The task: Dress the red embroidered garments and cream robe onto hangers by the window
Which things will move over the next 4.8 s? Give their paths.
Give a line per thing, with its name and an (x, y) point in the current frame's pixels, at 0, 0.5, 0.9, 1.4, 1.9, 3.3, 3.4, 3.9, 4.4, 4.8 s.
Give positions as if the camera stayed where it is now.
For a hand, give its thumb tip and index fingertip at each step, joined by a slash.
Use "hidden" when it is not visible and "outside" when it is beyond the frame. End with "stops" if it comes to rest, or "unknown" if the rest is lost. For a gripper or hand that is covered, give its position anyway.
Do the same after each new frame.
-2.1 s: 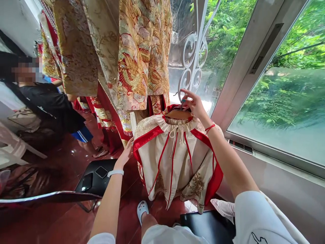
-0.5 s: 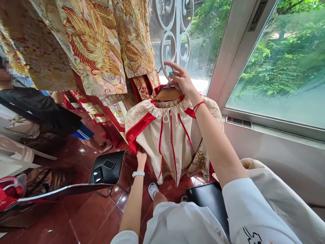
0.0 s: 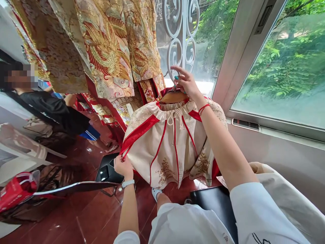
left hand: (127, 158)/(125, 157) (149, 118)/(146, 106) (147, 117)/(145, 107) (145, 120)/(141, 107) (137, 122)/(135, 115) (184, 150)/(183, 154) (181, 150)/(180, 154) (180, 149)/(180, 145) (139, 109)/(141, 107) (143, 104)/(146, 105)
right hand: (173, 77)/(170, 70) (171, 76)/(169, 70) (195, 104)/(194, 91) (211, 111)/(208, 106) (214, 115)/(215, 107) (223, 139)/(220, 133) (222, 139)/(220, 134) (212, 144)/(217, 135) (206, 102)/(204, 104) (210, 100)/(207, 101)

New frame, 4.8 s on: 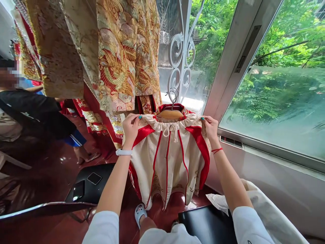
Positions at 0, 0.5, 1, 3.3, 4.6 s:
cream gold-embroidered jacket: (267, 213) (267, 213) (267, 213) (176, 210) (146, 212)
left hand: (140, 116)/(142, 118) (129, 130)/(131, 127) (127, 127)/(127, 122) outside/(158, 232) (139, 184)/(142, 181)
right hand: (201, 118)/(199, 118) (205, 127)/(200, 125) (204, 127)/(200, 127) outside (178, 185)/(181, 188)

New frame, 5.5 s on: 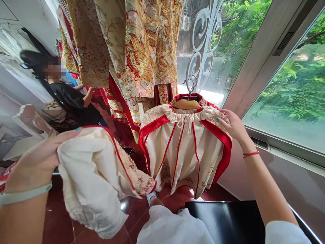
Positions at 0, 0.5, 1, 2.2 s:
cream skirt with red trim: (183, 146) (183, 144) (184, 142) (193, 145)
cream gold-embroidered jacket: hidden hidden (136, 147) (156, 142)

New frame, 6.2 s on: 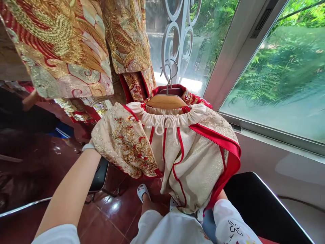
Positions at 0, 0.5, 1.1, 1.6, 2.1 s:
cream gold-embroidered jacket: hidden (135, 134) (125, 124) (124, 120) (125, 123)

